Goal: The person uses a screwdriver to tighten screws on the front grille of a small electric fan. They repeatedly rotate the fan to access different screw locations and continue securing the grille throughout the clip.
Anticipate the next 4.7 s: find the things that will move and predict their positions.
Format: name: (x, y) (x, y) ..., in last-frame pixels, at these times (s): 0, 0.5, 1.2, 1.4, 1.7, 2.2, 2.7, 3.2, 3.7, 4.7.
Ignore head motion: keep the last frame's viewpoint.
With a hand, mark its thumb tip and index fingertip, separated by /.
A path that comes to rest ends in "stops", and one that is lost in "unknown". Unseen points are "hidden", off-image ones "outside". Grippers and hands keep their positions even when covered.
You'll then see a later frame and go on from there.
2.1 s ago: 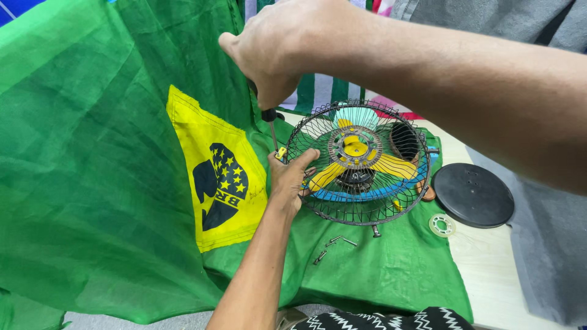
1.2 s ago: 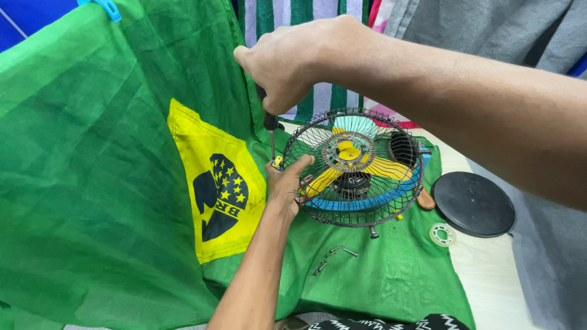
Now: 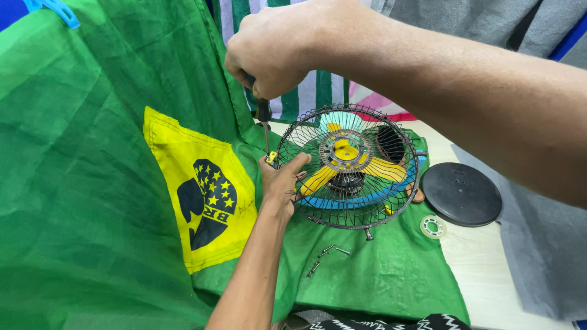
right hand: (267, 87)/(256, 85) (247, 86)/(270, 69) (261, 87)/(269, 72) (248, 97)/(278, 76) (284, 100)/(282, 81) (268, 84)/(283, 70) (288, 86)/(281, 73) (255, 92)/(287, 78) (284, 79)/(280, 64) (251, 88)/(281, 66)

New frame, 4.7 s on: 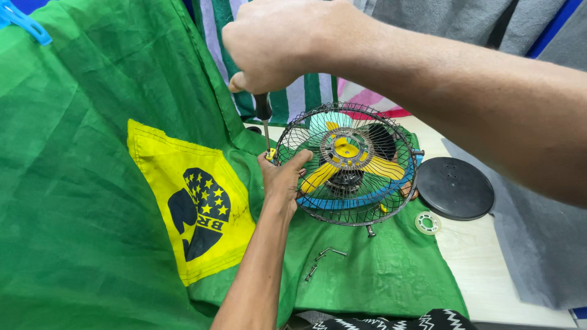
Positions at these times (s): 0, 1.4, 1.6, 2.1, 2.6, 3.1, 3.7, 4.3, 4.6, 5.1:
small electric fan with wire grille: (346, 164) (341, 163) (341, 165) (343, 169) (339, 174) stops
black-handled screwdriver: (263, 107) (282, 72) (345, 93) (466, 131) (456, 147) (408, 189) (408, 193) (418, 194) (421, 190) (429, 193)
yellow knob screw: (382, 208) (382, 208) (382, 208) (382, 208) (382, 208) (391, 207) (397, 206) (407, 203) (410, 200) (417, 202)
yellow knob screw: (271, 154) (266, 160) (266, 163) (267, 170) (263, 177) stops
left hand: (310, 151)/(273, 145) (304, 157)/(272, 154) (303, 160)/(272, 158) (301, 167)/(269, 164) (295, 171)/(255, 178) stops
right hand: (245, 88)/(274, 64) (309, 48)/(324, 49) unknown

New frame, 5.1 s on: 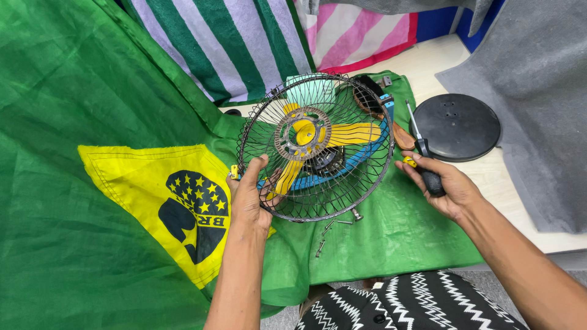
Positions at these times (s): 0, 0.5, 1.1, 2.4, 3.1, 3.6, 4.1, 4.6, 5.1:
black-handled screwdriver: (422, 147) (431, 142) (435, 137) (445, 78) (415, 51) (392, 58) (392, 48) (418, 150) (408, 181)
yellow knob screw: (409, 161) (412, 153) (419, 147) (426, 98) (407, 82) (397, 85) (394, 77) (408, 165) (394, 175)
yellow knob screw: (234, 171) (235, 169) (234, 170) (235, 164) (236, 163) (236, 162) (236, 162) (235, 157) (238, 148)
left hand: (264, 160)/(230, 172) (265, 159)/(232, 168) (264, 158)/(238, 164) (265, 153)/(234, 162) (267, 150)/(239, 156) (267, 149)/(240, 156) (267, 149)/(242, 153) (262, 148)/(247, 148) (267, 145)/(251, 144)
right hand: (419, 157)/(406, 156) (426, 151)/(415, 152) (431, 148)/(420, 148) (440, 95)/(428, 100) (419, 72)/(413, 78) (404, 79)/(397, 82) (401, 67)/(396, 71) (412, 165)/(410, 163) (399, 181)/(404, 177)

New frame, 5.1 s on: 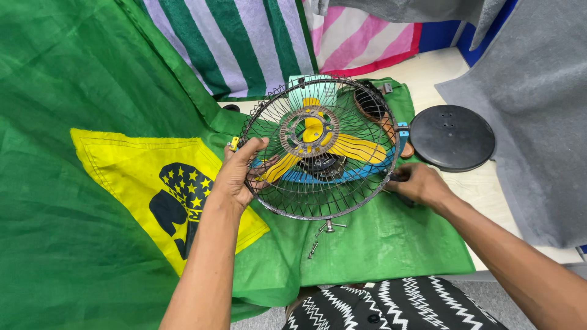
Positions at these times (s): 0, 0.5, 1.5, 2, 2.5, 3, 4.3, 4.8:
small electric fan with wire grille: (319, 148) (321, 142) (329, 148) (328, 147) (327, 143) stops
black-handled screwdriver: (400, 188) (381, 198) stops
yellow knob screw: (386, 181) (372, 190) stops
yellow knob screw: (234, 143) (234, 138) (243, 126) (237, 126) (237, 132) (237, 132) (235, 137) hidden
left hand: (264, 141)/(247, 140) (268, 133)/(248, 133) (278, 127)/(256, 121) (277, 127)/(254, 121) (278, 126)/(248, 114) (278, 123)/(250, 121) (274, 125)/(248, 122) (278, 127)/(260, 118)
right hand: (390, 187)/(396, 184) (362, 92)/(359, 84) (249, 120)/(242, 117) (238, 117)/(234, 118) (242, 126)/(241, 123) (243, 121)/(246, 116) (236, 126)/(235, 116) (240, 131)/(250, 116)

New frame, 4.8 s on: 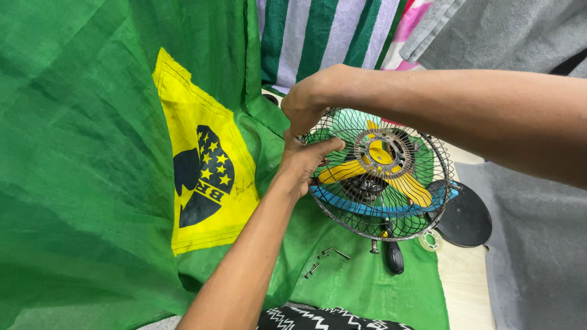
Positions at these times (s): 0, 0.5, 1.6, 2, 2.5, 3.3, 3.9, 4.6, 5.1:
left hand: (342, 144)/(320, 127) (342, 145)/(314, 128) (341, 143)/(317, 129) (339, 141)/(304, 127) (340, 141)/(306, 129) (340, 143)/(311, 127) (342, 148)/(309, 133) (336, 148)/(309, 130) (334, 149)/(302, 134)
right hand: (301, 131)/(313, 121) (305, 133)/(312, 129) (300, 131)/(308, 118) (297, 133)/(308, 131) (296, 135)/(307, 136) (297, 132)/(308, 123) (302, 137)/(308, 137) (304, 139)/(300, 128) (294, 136)/(306, 134)

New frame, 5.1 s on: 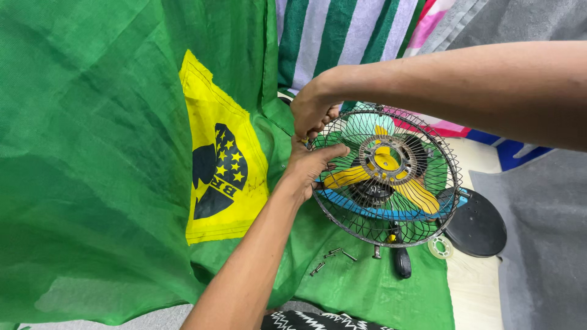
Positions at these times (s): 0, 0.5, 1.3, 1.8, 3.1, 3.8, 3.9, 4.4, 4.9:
left hand: (345, 152)/(314, 137) (344, 149)/(318, 129) (348, 147)/(310, 132) (344, 147)/(313, 127) (343, 144)/(308, 133) (339, 150)/(317, 136) (337, 150)/(307, 135) (334, 148)/(298, 135) (337, 149)/(305, 136)
right hand: (306, 139)/(318, 136) (310, 135)/(311, 128) (309, 137)/(315, 133) (312, 135)/(313, 126) (304, 136)/(313, 135) (302, 135)/(309, 127) (297, 139)/(309, 130) (284, 131)/(306, 134) (296, 144)/(310, 142)

